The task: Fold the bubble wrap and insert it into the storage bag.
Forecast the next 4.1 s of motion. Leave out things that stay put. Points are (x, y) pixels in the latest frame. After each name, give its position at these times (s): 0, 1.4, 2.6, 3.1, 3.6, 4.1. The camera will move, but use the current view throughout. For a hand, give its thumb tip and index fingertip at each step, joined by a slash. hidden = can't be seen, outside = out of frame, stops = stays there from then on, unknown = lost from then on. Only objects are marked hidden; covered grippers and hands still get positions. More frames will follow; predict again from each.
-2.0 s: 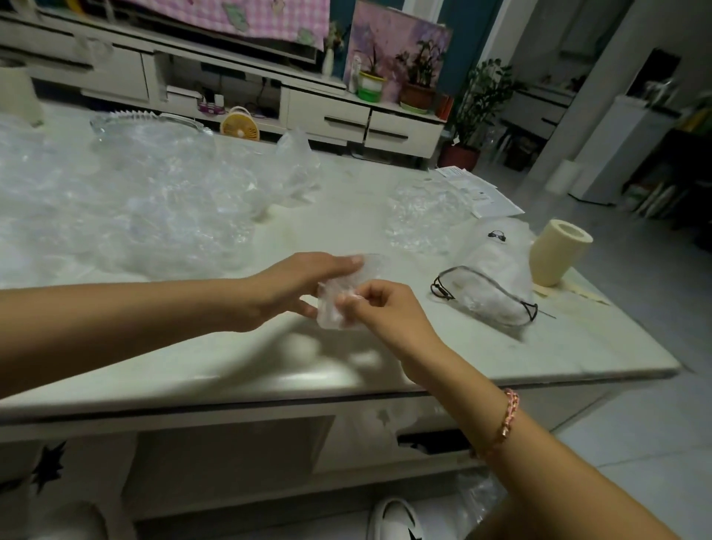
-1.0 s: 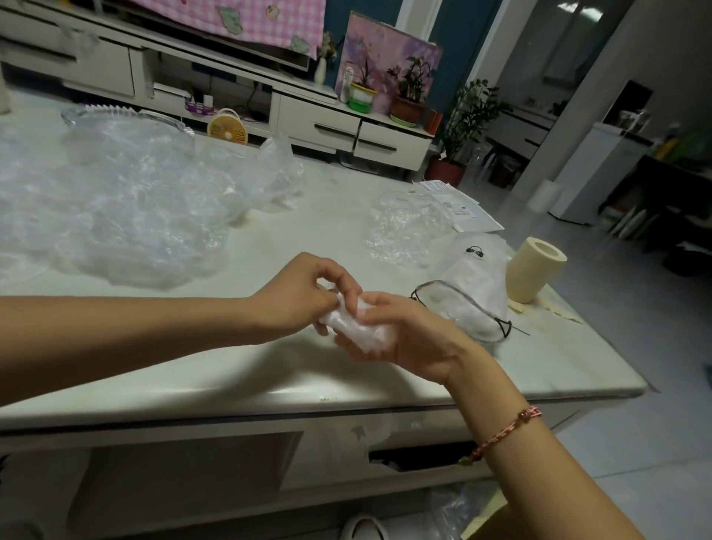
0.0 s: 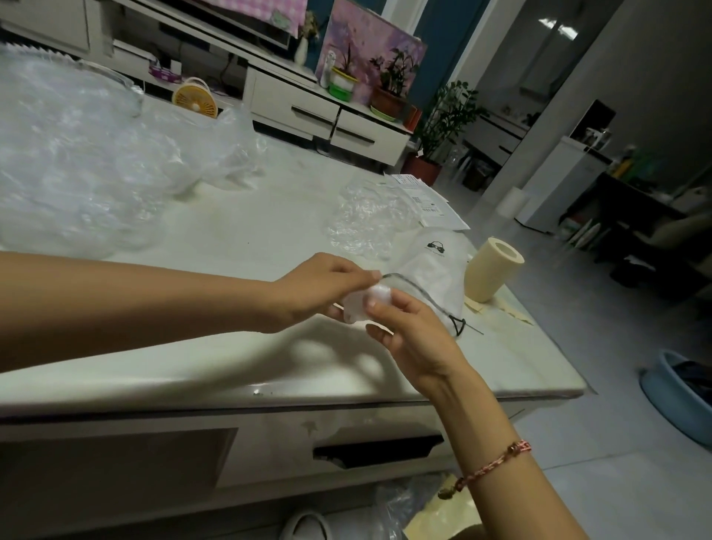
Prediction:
clear bubble wrap piece: (365, 302) (417, 295) hidden hidden hidden hidden
clear bubble wrap piece: (363, 229) (363, 229) (363, 229) (363, 229) (285, 242) (265, 300)
white drawstring storage bag: (429, 276) (429, 258) (427, 267) stops
left hand: (378, 276)/(379, 293) (405, 280)/(402, 280) (264, 271)/(267, 272) (248, 282)/(245, 289) (263, 206)/(249, 170) (223, 223)/(219, 208)
right hand: (362, 302)/(355, 289) (425, 293)/(431, 284) (302, 247)/(321, 252) (306, 240)/(331, 246) (315, 221)/(319, 194) (335, 278)/(339, 264)

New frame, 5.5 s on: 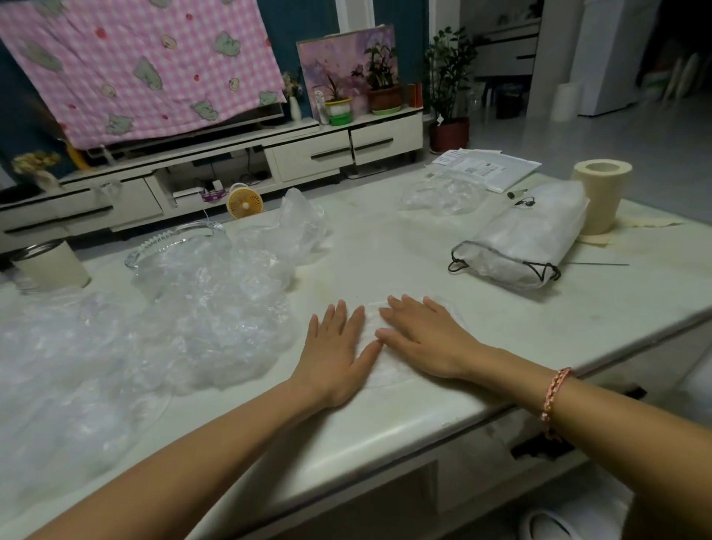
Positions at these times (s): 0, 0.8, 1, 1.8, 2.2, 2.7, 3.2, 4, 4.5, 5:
clear bubble wrap piece: (384, 345) (386, 314) (387, 311) (402, 309) (448, 365) (412, 325) (425, 336) (382, 318) (396, 310) (394, 297)
left hand: (375, 336)/(362, 301) (368, 329)/(358, 326) (343, 294)/(341, 325) (360, 291)/(341, 300) (408, 300)/(397, 290) (395, 281)/(395, 286) (366, 287)/(390, 291) (370, 296)/(378, 295) (394, 294)/(398, 297) (383, 295)/(378, 292)
right hand: (377, 326)/(377, 302) (411, 302)/(421, 316) (410, 283)/(422, 304) (458, 280)/(446, 271) (400, 334)/(378, 312) (389, 303)/(379, 302) (403, 302)/(392, 297) (388, 341)/(373, 338) (386, 312)/(398, 328) (392, 305)/(379, 293)

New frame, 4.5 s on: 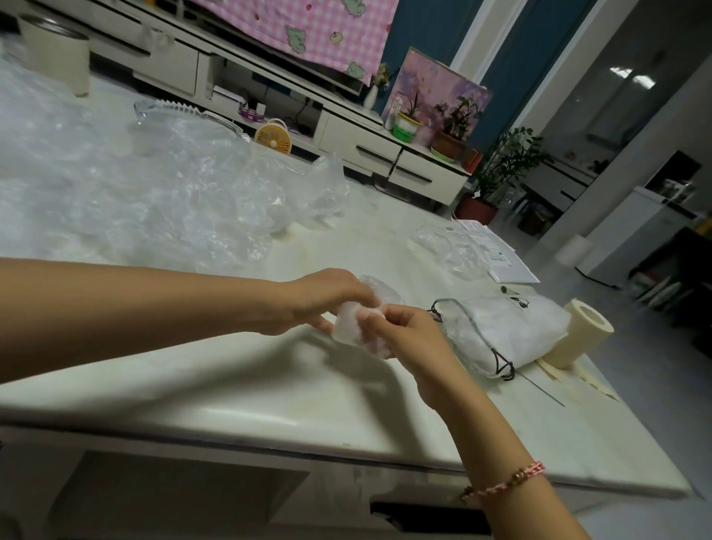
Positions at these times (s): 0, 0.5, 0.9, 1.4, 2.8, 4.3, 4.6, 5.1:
clear bubble wrap piece: (365, 317) (371, 305) (372, 312) (365, 319) (483, 349) hidden hidden hidden
clear bubble wrap piece: (451, 252) (451, 252) (451, 252) (451, 252) (451, 252) (451, 252) (451, 252) (468, 289)
white drawstring storage bag: (504, 332) (504, 332) (504, 332) (504, 332) (510, 323) (402, 272) (385, 254) (387, 249)
left hand: (377, 301)/(378, 307) (366, 297)/(365, 290) (353, 296)/(374, 298) (354, 295)/(374, 309) (434, 310)/(450, 306) (353, 294)/(360, 283) (347, 258)/(347, 255) (365, 260)/(364, 245)
right hand: (359, 312)/(363, 333) (369, 310)/(363, 292) (368, 320)/(382, 316) (372, 337)/(387, 324) (491, 353)/(485, 347) (421, 266)/(411, 247) (458, 275)/(454, 266) (467, 308)/(460, 299)

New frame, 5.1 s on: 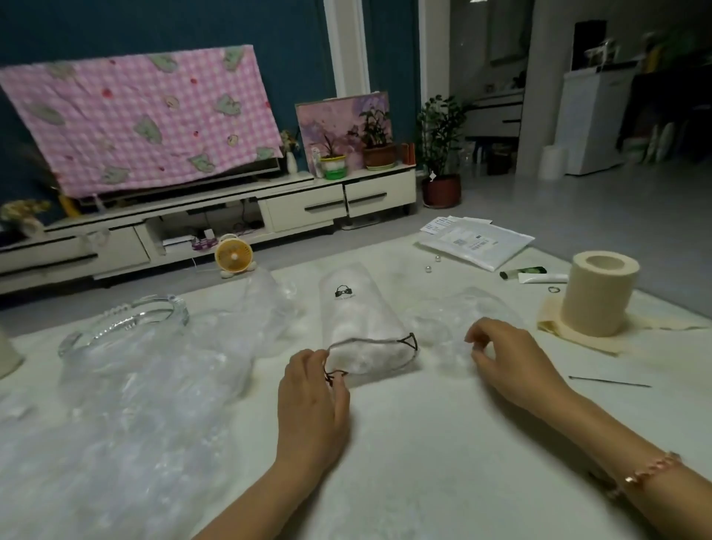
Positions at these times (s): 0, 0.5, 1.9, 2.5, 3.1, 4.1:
clear bubble wrap piece: (462, 323) (579, 437) outside outside outside (341, 505)
left hand: (335, 374)/(326, 356) (517, 422)/(455, 311) (312, 518)/(312, 448) (301, 508)/(306, 465) (339, 500)/(319, 439) (270, 480)/(269, 514)
right hand: (474, 345)/(461, 339) (551, 387)/(551, 398) outside/(309, 452) (324, 518)/(325, 446) (363, 506)/(361, 438) (396, 447)/(405, 476)

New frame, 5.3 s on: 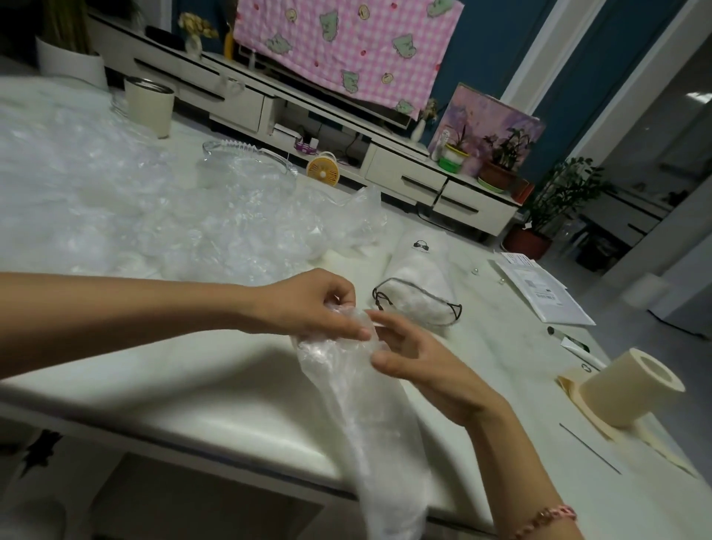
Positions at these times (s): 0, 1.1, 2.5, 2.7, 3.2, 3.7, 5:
clear bubble wrap piece: (373, 418) (347, 399) (355, 350) (363, 354) (361, 359) (361, 368) (345, 334)
left hand: (372, 335)/(344, 319) (362, 325)/(350, 321) (359, 338)/(359, 333) (400, 357)/(385, 360) (353, 355)/(364, 344) (376, 357)/(368, 369) (349, 286)/(334, 307)
right hand: (364, 356)/(356, 317) (367, 332)/(358, 314) (339, 361)/(341, 387) (353, 357)/(355, 386) (367, 342)/(345, 332) (343, 356)/(330, 352) (413, 380)/(389, 367)

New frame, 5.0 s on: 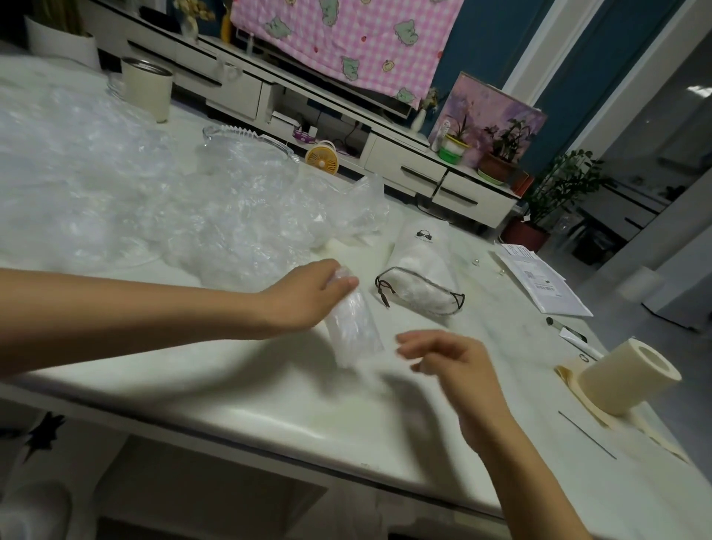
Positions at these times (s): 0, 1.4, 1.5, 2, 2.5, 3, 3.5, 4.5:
clear bubble wrap piece: (350, 321) (395, 334) (396, 324) (407, 323) (427, 316) (448, 310) hidden hidden
clear bubble wrap piece: (356, 209) (356, 209) (356, 209) (356, 209) (356, 209) (356, 209) (356, 209) (377, 208)
white drawstring storage bag: (422, 269) (422, 269) (422, 269) (422, 269) (430, 261) (460, 275) (435, 282) (474, 270)
left hand: (354, 273)/(339, 294) (408, 303)/(406, 319) (404, 328)/(400, 312) (400, 318)/(401, 314) (384, 277)/(386, 269) (458, 286)/(459, 283) (348, 230)/(348, 222) (387, 149)/(395, 161)
right hand: (417, 366)/(395, 353) (395, 325)/(388, 315) (402, 318)/(388, 312) (406, 326)/(415, 317) (430, 313)/(441, 313) (455, 307)/(472, 290) (418, 296)/(425, 278) (450, 271)/(425, 267)

